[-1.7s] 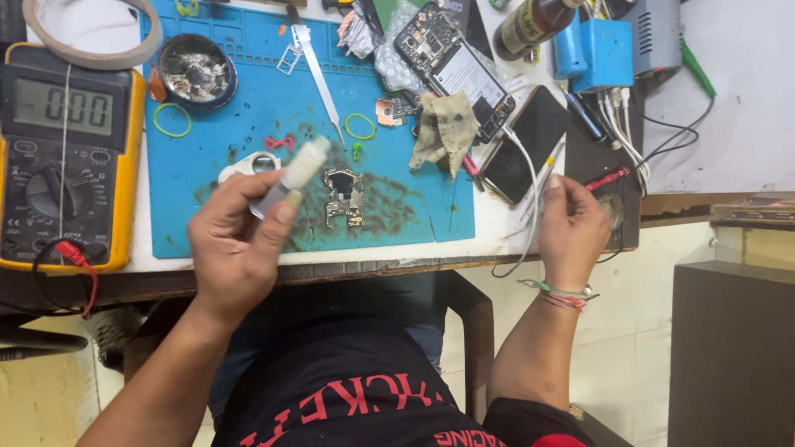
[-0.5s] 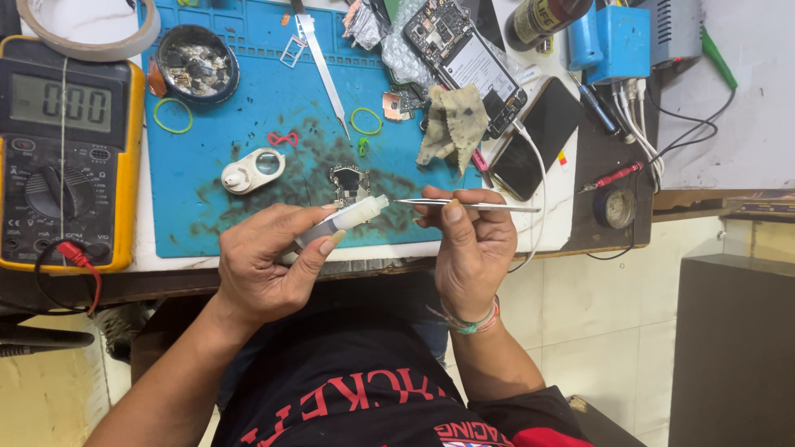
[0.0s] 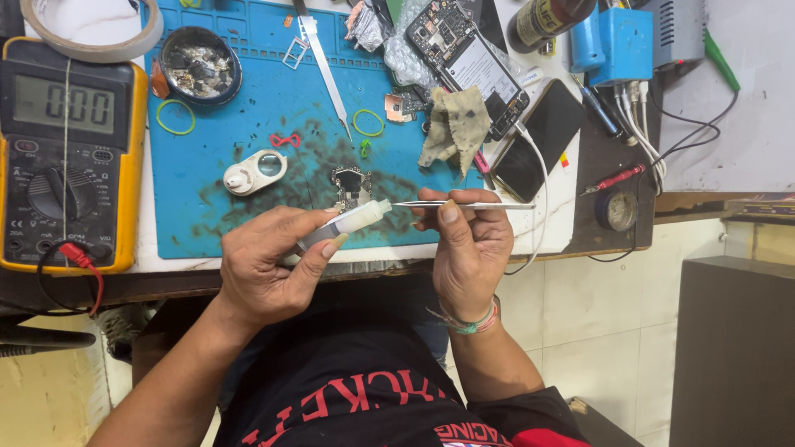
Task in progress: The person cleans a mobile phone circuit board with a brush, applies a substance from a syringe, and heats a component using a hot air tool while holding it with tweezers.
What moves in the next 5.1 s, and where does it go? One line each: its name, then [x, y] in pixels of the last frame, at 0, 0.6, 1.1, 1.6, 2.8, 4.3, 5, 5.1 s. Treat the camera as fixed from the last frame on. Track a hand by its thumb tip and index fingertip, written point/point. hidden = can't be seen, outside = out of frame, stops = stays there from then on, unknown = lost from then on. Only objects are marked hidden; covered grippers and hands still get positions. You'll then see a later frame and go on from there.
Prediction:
clear plastic syringe: [338, 226] [337, 225] [240, 97] [235, 118] stops
metal tweezers: [465, 205] [451, 205] [446, 230] [416, 252] [418, 263] [439, 321] [431, 255] [427, 254]
small phone circuit board: [353, 190] [353, 190] [353, 190] [357, 202] [354, 213] stops
black and yellow hot air gun: hidden hidden hidden hidden hidden [178, 227] [273, 108] [279, 106]
left hand: [334, 238]/[333, 209] [331, 236]/[327, 206] [292, 163]/[276, 112] [354, 231]/[354, 191] [119, 232]/[54, 201] [195, 220]/[202, 197] [326, 74]/[307, 124] [330, 72]/[313, 121]
right hand: [451, 209]/[457, 192] [450, 212]/[450, 198] [439, 237]/[447, 223] [402, 240]/[409, 234] [404, 255]/[415, 245] [415, 295]/[427, 265] [418, 254]/[425, 236] [418, 253]/[422, 239]

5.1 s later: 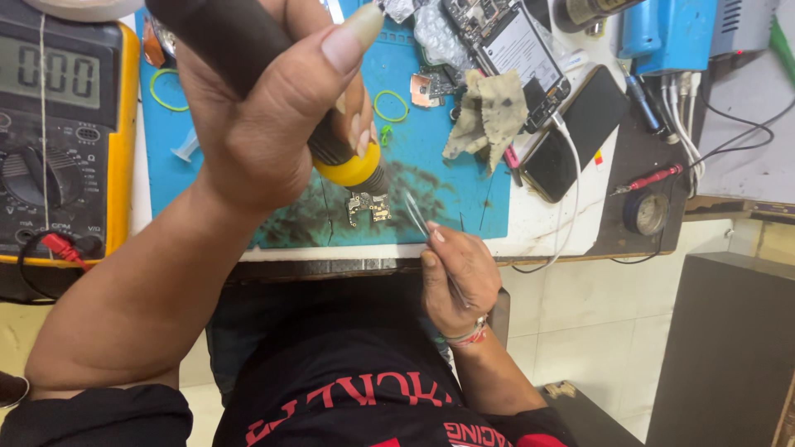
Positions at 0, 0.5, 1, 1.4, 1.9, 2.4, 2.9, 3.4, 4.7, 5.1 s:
metal tweezers: [436, 250] [429, 254] [428, 255] [428, 259] [429, 261] [429, 261] [423, 258] [419, 257] [425, 267] [427, 268]
black and yellow hot air gun: [280, 81] [290, 91] [289, 94] [287, 93] [297, 95] [310, 105] [296, 94] stops
left hand: [348, 41]/[322, 103] [373, 60]/[346, 118] [371, 64]/[348, 125] [372, 58]/[355, 120] [381, 63]/[354, 123] [391, 70]/[370, 121] [379, 55]/[354, 133] [377, 53]/[356, 132] [377, 63]/[358, 128] [378, 63]/[358, 125]
right hand: [426, 247]/[432, 233] [419, 244]/[426, 236] [416, 245]/[423, 238] [420, 248]/[424, 242] [423, 251]/[425, 245] [421, 250]/[424, 247] [415, 249]/[419, 243] [410, 247]/[415, 241] [415, 254]/[424, 253] [424, 261]/[433, 252]

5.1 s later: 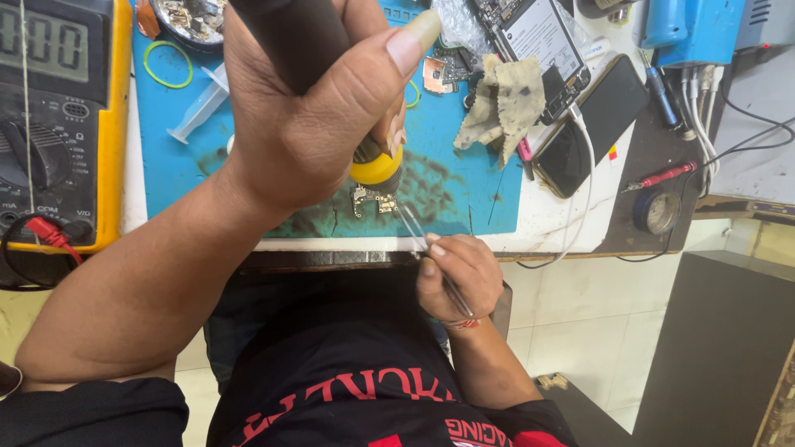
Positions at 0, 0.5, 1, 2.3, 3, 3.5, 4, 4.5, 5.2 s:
metal tweezers: [435, 261] [439, 192] [473, 223] [446, 237] [452, 243] [450, 242] [446, 237] [438, 231] [436, 231]
black and yellow hot air gun: [318, 75] [293, 55] [291, 64] [295, 68] [326, 61] [312, 54] [287, 52] [284, 49] [288, 55]
left hand: [407, 41]/[379, 108] [377, 18]/[358, 107] [379, 33]/[353, 108] [393, 32]/[363, 109] [421, 48]/[366, 117] [409, 37]/[374, 88] [381, 16]/[361, 83] [375, 8]/[372, 84] [371, 20]/[377, 90]
right hand: [431, 253]/[441, 245] [361, 215]/[434, 166] [454, 214]/[462, 186] [428, 214]/[441, 208] [434, 220]/[445, 215] [433, 221]/[445, 213] [422, 212]/[440, 212] [416, 211]/[435, 210] [415, 211]/[434, 211]

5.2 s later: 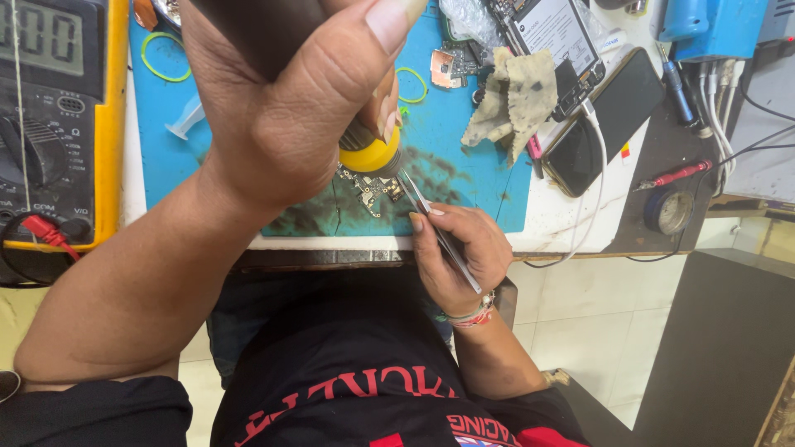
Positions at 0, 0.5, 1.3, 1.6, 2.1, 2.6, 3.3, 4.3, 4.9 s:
black and yellow hot air gun: [286, 57] [286, 59] [288, 62] [290, 66] [298, 69] [298, 68] [297, 68] [289, 65] [285, 61]
left hand: [375, 19]/[381, 93] [378, 20]/[381, 97] [380, 22]/[377, 106] [383, 28]/[383, 100] [394, 31]/[377, 115] [390, 34]/[384, 106] [388, 32]/[389, 101] [381, 32]/[386, 100] [379, 22]/[382, 90]

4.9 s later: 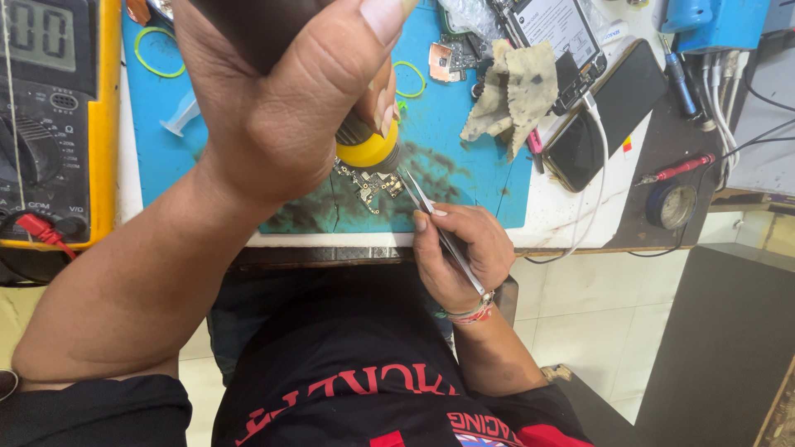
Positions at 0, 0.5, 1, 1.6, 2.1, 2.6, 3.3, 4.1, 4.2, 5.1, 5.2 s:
black and yellow hot air gun: [276, 52] [295, 65] [303, 70] [279, 55] [283, 55] [299, 69] [303, 73] [280, 58] [274, 56] [289, 64] [290, 65]
left hand: [373, 11]/[377, 82] [397, 23]/[381, 109] [396, 39]/[378, 115] [375, 18]/[384, 84] [380, 12]/[378, 91] [400, 31]/[376, 115] [407, 37]/[376, 115] [377, 20]/[381, 81] [374, 16]/[375, 86] [382, 28]/[387, 94] [381, 30]/[390, 91]

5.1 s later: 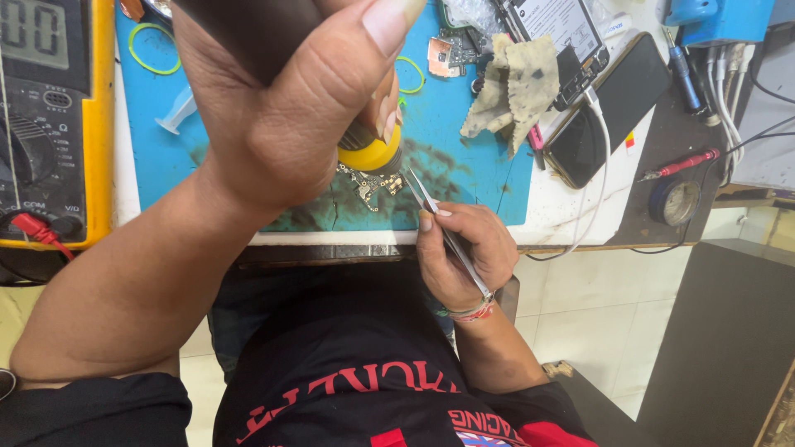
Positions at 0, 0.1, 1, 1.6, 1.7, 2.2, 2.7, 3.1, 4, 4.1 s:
black and yellow hot air gun: [281, 58] [283, 59] [298, 70] [282, 60] [277, 56] [263, 47] [267, 49] [286, 59] [295, 68] [296, 69]
left hand: [376, 20]/[383, 89] [375, 22]/[386, 86] [400, 39]/[375, 112] [377, 22]/[384, 94] [372, 23]/[385, 89] [369, 9]/[365, 90] outside/[369, 84] [378, 22]/[389, 83] [400, 30]/[370, 112] [399, 34]/[370, 109]

